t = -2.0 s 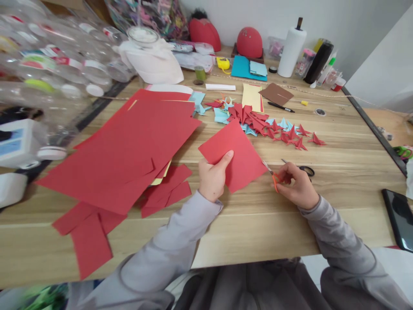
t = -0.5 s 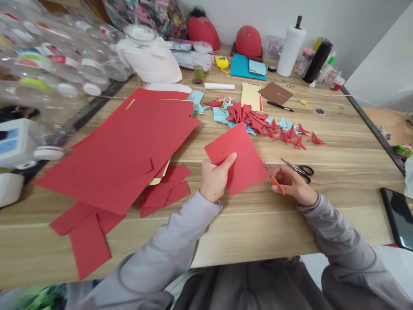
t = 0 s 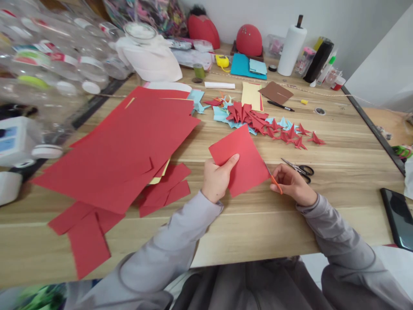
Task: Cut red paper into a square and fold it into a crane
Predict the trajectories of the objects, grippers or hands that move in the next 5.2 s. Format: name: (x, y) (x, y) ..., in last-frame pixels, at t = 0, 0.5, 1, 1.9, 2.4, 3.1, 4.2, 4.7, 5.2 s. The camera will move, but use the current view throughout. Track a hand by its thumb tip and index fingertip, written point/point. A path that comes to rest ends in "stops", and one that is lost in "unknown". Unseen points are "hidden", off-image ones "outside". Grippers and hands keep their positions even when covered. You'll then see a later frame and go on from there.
small orange-handled scissors: (274, 180) (274, 181) (275, 183) (279, 172) (320, 171) stops
red paper square: (240, 160) (239, 159) (238, 159) (238, 158) (236, 158) (247, 166) (267, 159) (264, 168) (263, 168)
red paper square: (238, 158) (237, 157) (236, 157) (236, 157) (234, 157) (246, 164) (234, 158) (215, 162) (208, 166)
left hand: (239, 155)/(234, 152) (236, 154)/(232, 151) (236, 152)/(231, 150) (236, 152)/(231, 150) (235, 154)/(230, 152) (249, 163)/(245, 159) (223, 162)/(226, 159) (242, 174)/(242, 166) (247, 180)/(258, 176)
right hand: (270, 188)/(276, 180) (269, 190)/(276, 180) (268, 190)/(276, 181) (273, 176)/(280, 171) (317, 172)/(318, 169) (265, 166)/(267, 165) (278, 161)/(281, 172) (273, 165)/(278, 175) (278, 160)/(280, 165)

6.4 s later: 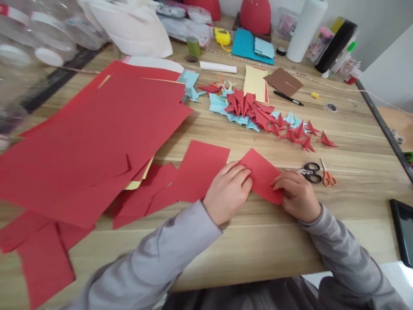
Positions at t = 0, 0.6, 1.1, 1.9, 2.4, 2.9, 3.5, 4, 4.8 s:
red paper square: (261, 175) (270, 171) (266, 171) (267, 172) (266, 177) (265, 179) stops
left hand: (250, 182)/(251, 182) (246, 178)/(254, 177) (244, 177)/(257, 178) (246, 178)/(252, 171) (261, 206)/(263, 188) (264, 212)/(262, 191) (266, 213)/(261, 189) stops
right hand: (286, 192)/(275, 193) (293, 180)/(287, 180) (286, 185)/(276, 183) (269, 186)/(270, 193) (272, 181)/(280, 195) (271, 183)/(278, 188) (275, 183)/(271, 177) stops

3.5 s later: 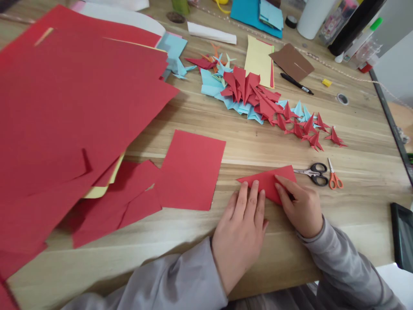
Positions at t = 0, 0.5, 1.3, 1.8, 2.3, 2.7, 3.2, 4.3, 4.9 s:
left hand: (268, 220)/(263, 192) (269, 219)/(262, 190) (269, 220)/(262, 190) (270, 218)/(263, 190) (271, 219)/(264, 190) (269, 215)/(260, 186) (261, 209)/(256, 186) stops
right hand: (279, 186)/(274, 178) (280, 186)/(274, 177) (280, 186)/(275, 176) (281, 186)/(276, 176) (280, 185)/(276, 176) (277, 189)/(273, 178) (274, 191)/(272, 179) (275, 189)/(271, 178) (271, 190)/(271, 179)

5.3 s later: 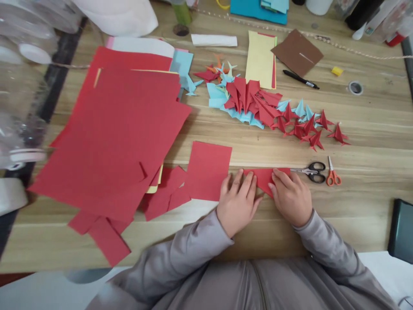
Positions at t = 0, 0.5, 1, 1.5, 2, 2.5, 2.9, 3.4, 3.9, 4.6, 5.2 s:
red paper square: (265, 177) (266, 178) (268, 180) (270, 182) (264, 178) (263, 176) (262, 175) (262, 176) (264, 175) (268, 171) (270, 170)
left hand: (261, 196)/(258, 178) (263, 207)/(265, 186) (256, 197)/(261, 174) (257, 209)/(265, 186) (259, 203)/(260, 176) (263, 190)/(254, 164) (265, 189)/(251, 163) (256, 178)/(253, 164) (252, 176)/(252, 162) (257, 180)/(262, 168) (273, 196)/(263, 168)
right hand: (271, 185)/(272, 176) (274, 184)/(272, 174) (282, 186)/(271, 174) (286, 186)/(273, 183) (272, 189)/(266, 179) (270, 190)/(266, 179) (270, 190)/(266, 179) (268, 191)/(265, 178) (251, 204)/(257, 182) (256, 198)/(257, 181) (260, 198)/(256, 181)

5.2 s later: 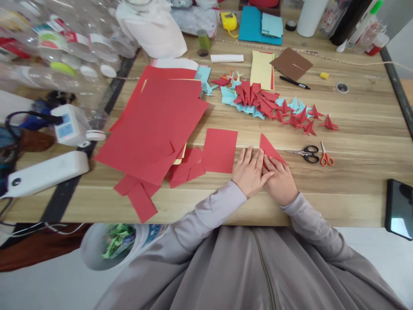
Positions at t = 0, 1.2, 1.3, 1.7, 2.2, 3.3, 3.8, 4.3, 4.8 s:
red paper square: (269, 152) (269, 151) (270, 151) (271, 154) (269, 152) (267, 151) (264, 151) (265, 164) (267, 161)
left hand: (272, 172)/(263, 151) (271, 161)/(263, 145) (272, 157)/(262, 141) (273, 150)/(263, 134) (272, 163)/(263, 147) (269, 177)/(263, 161) (268, 183)/(263, 166) (268, 193)/(263, 177) (259, 187)/(259, 174)
right hand: (262, 177)/(258, 163) (259, 177)/(259, 166) (258, 179)/(259, 166) (257, 179)/(259, 168) (260, 176)/(259, 165) (266, 173)/(261, 160) (262, 157)/(260, 146) (264, 142)/(262, 134) (275, 142)/(268, 133)

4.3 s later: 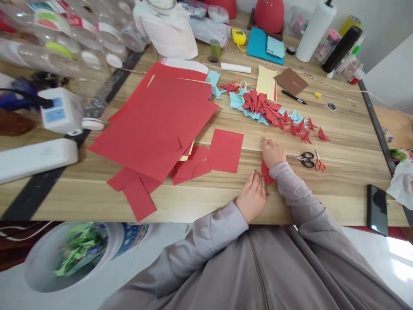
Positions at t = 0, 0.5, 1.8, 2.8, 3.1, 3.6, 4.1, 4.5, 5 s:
red paper square: (266, 167) (268, 164) (265, 158) (265, 153) stops
left hand: (270, 194)/(265, 178) (262, 187)/(261, 175) (250, 169)/(254, 164) (251, 160)/(249, 165) (251, 160)/(249, 164) (251, 159)/(248, 163) (270, 184)/(268, 168) stops
right hand: (266, 146)/(264, 139) (277, 147)/(271, 139) (274, 168)/(269, 168) (273, 157)/(273, 150) (272, 158)/(274, 147) (274, 156)/(273, 148) (274, 155)/(271, 149) stops

